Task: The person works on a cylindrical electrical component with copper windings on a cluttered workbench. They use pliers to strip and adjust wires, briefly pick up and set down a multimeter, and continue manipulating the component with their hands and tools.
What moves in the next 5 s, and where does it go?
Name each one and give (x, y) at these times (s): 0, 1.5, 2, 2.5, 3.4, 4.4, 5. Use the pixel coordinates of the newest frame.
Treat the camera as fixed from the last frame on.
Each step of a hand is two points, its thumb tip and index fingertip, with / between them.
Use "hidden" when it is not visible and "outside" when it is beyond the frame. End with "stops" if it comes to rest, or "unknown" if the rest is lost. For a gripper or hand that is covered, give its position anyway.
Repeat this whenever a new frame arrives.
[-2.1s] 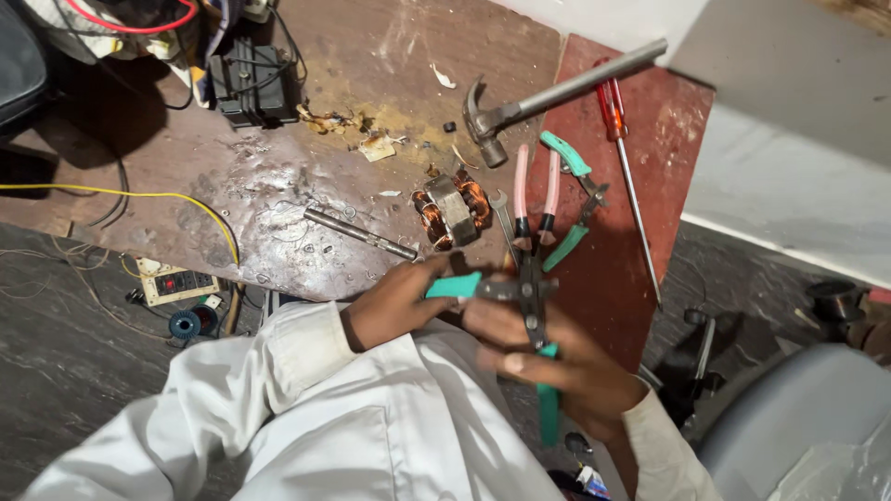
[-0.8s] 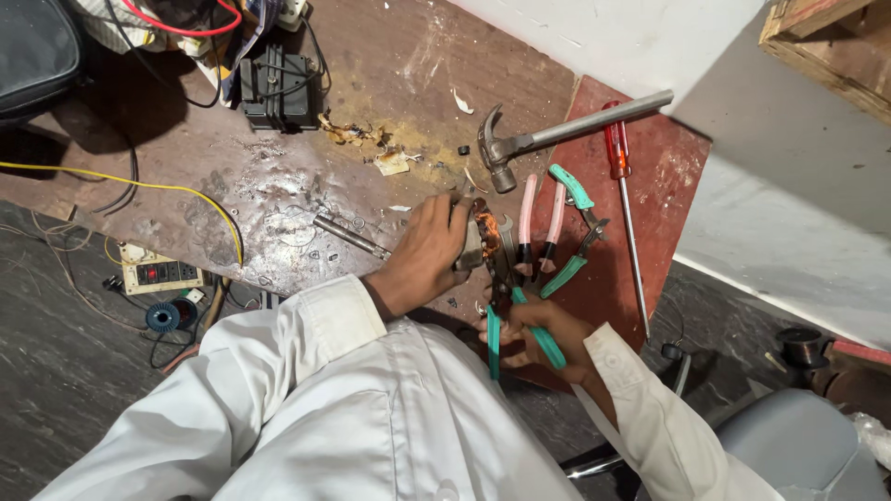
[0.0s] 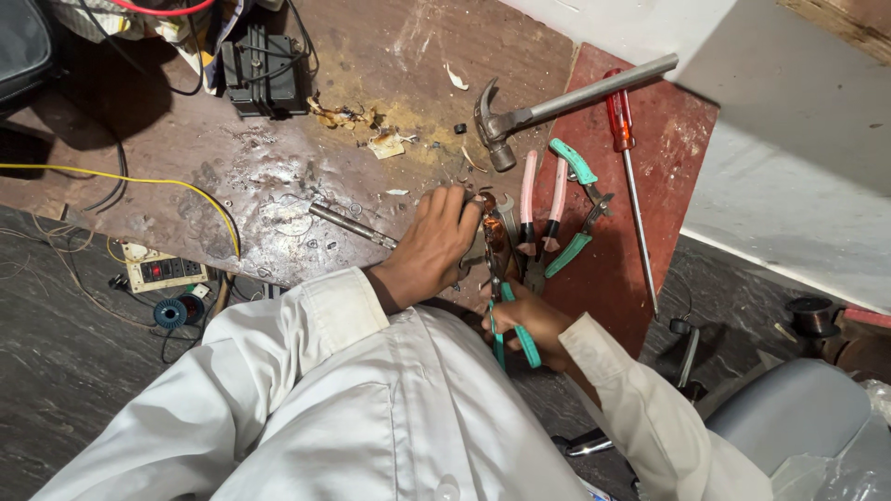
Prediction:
copper-wound motor stator: (482, 225) (492, 218) (494, 215) (493, 211) (469, 206) (427, 184) (428, 177)
teal-handled wire cutters: (500, 289) (500, 270) (503, 281) (495, 269) (470, 275) (467, 260) (435, 269)
left hand: (449, 264)/(473, 213) (468, 260)/(481, 190) (453, 250)/(483, 200) (454, 253)/(484, 203) (442, 249)/(464, 185) (417, 222)/(413, 156) (410, 218)/(419, 159)
right hand: (496, 319)/(482, 294) (493, 301)/(478, 266) (500, 309)/(484, 283) (486, 281)/(482, 269) (462, 288)/(457, 274) (480, 308)/(455, 284) (434, 307)/(416, 284)

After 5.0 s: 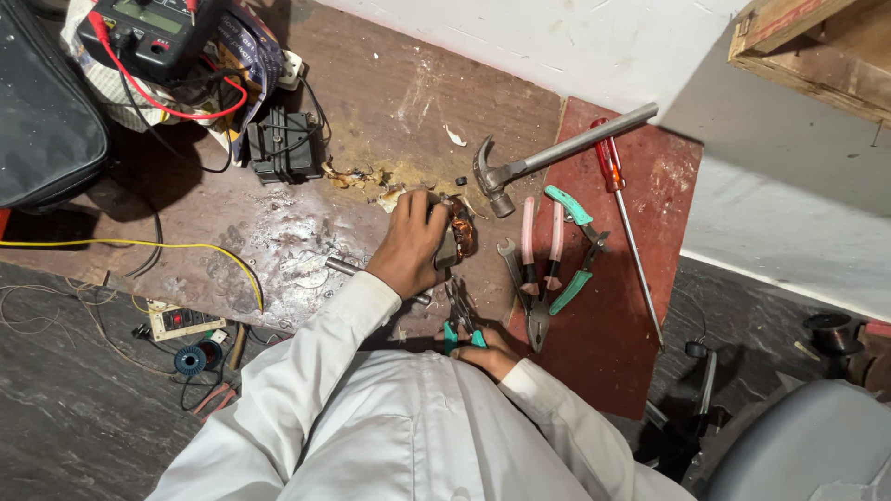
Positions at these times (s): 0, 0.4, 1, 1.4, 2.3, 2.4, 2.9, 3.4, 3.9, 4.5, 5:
teal-handled wire cutters: (461, 320) (480, 295) (478, 292) (475, 287) (469, 301) (470, 298) (481, 292) (484, 287) (487, 285) (483, 294) (482, 292)
left hand: (437, 268)/(444, 216) (447, 271)/(451, 209) (450, 277)/(453, 211) (446, 273)/(449, 208) (440, 275)/(448, 214) (442, 274)/(447, 213) (450, 273)/(451, 206) (456, 269)/(446, 192) stops
right hand: (460, 357)/(443, 334) (473, 330)/(461, 303) (469, 318)/(462, 316) (469, 313)/(461, 306) (462, 324)/(455, 303) (462, 324)/(452, 300) (468, 317)/(459, 295) (477, 317)/(469, 301) (482, 306)/(470, 297) (475, 316)/(468, 304) (472, 310)/(463, 307)

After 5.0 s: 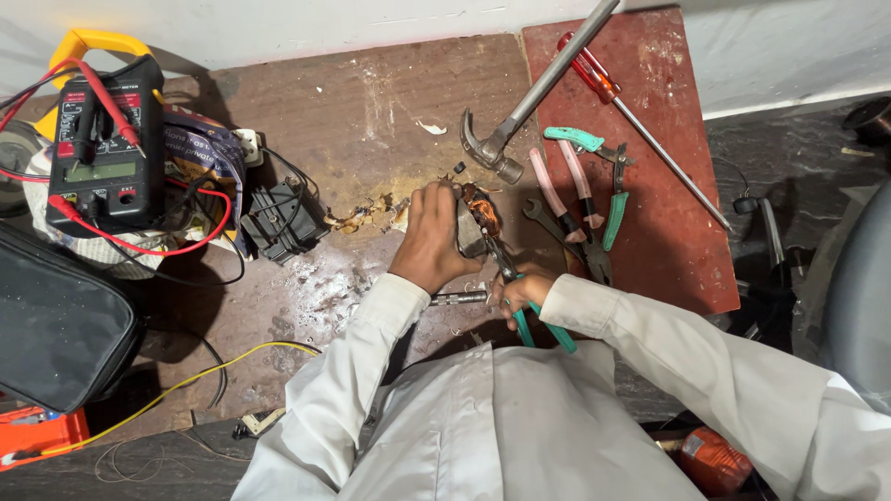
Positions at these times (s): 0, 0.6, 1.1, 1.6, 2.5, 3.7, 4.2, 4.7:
left hand: (478, 266)/(452, 193) (481, 268)/(459, 194) (481, 270)/(459, 197) (482, 269)/(458, 196) (480, 267)/(457, 195) (478, 269)/(461, 198) (474, 277)/(462, 206) (478, 275)/(472, 207)

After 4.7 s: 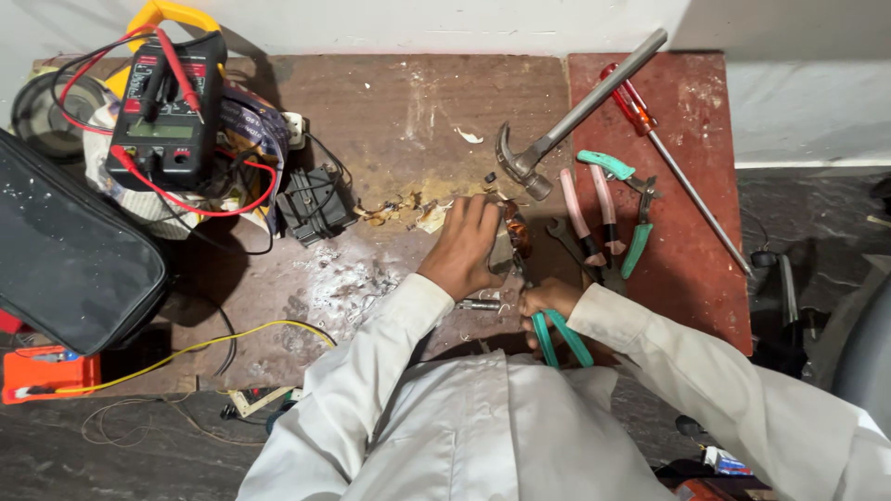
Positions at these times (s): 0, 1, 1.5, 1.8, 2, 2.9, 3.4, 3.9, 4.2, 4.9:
copper-wound motor stator: (507, 237) (500, 240) (498, 246) (500, 245) (500, 240) (474, 245) (466, 258) (476, 254) stops
teal-handled wire cutters: (532, 296) (529, 301) (522, 300) (522, 302) (525, 320) (530, 247) stops
left hand: (496, 284)/(494, 217) (494, 288)/(490, 221) (484, 287)/(490, 224) (484, 287)/(492, 223) (494, 285)/(490, 220) (478, 276)/(450, 204) (455, 266)/(446, 253) (486, 295)/(447, 235) (484, 299)/(450, 229) (482, 291)/(453, 228)
right hand: (520, 306)/(521, 315) (522, 313)/(533, 319) (527, 318)/(508, 315) (520, 318)/(514, 317) (522, 336)/(525, 320) (509, 259)/(507, 239) (501, 271)/(486, 267) (489, 280)/(482, 268) stops

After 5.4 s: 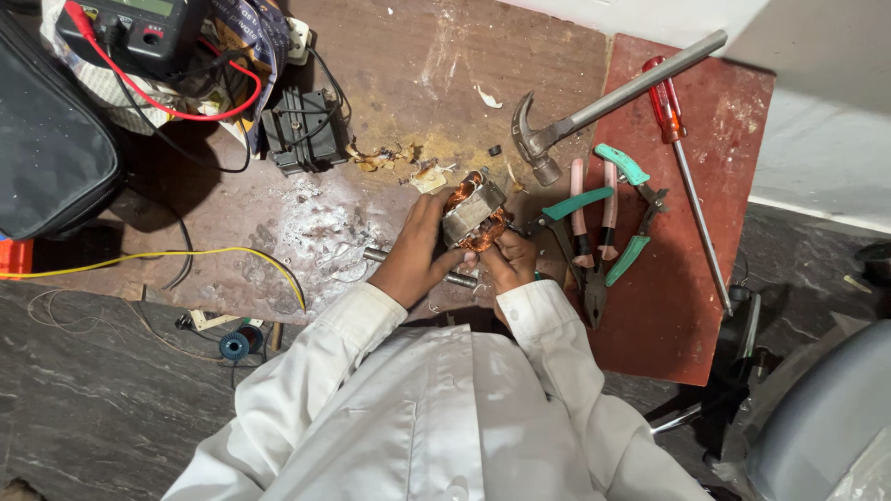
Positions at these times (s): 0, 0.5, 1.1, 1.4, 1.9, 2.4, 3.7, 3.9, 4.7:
copper-wound motor stator: (473, 212) (490, 223) (520, 204) hidden hidden hidden hidden hidden (571, 211)
left hand: (470, 257)/(454, 189) (497, 249)/(470, 204) (535, 201)/(472, 159) unknown
right hand: (479, 241)/(471, 235) (500, 244)/(493, 242) (569, 228)/(572, 202) unknown

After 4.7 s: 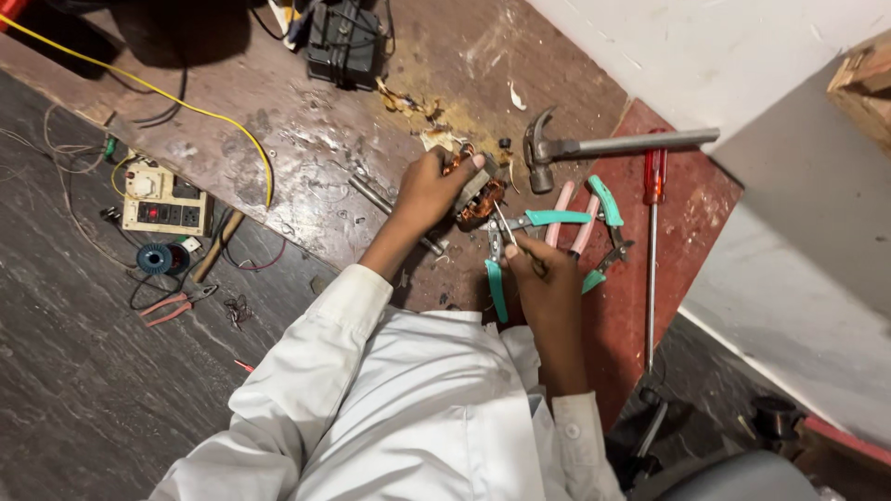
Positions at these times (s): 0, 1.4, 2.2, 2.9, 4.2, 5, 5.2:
copper-wound motor stator: (473, 188) (448, 203) (443, 200) (447, 198) (477, 197) (468, 193) (467, 213)
small green-handled screwdriver: (518, 246) (527, 259) (474, 245) (471, 244) (473, 249) (463, 232) (456, 241)
left hand: (479, 162)/(451, 180) (436, 159)/(448, 168) (429, 156)/(434, 181) (432, 153)/(436, 178) (490, 157)/(499, 152) (469, 162)/(476, 135) (473, 192)/(494, 177)
right hand: (508, 251)/(508, 238) (521, 250)/(525, 230) (477, 254)/(480, 228) (480, 255)/(479, 226) (478, 253)/(477, 232) (477, 258)/(481, 253) (471, 263)/(481, 261)

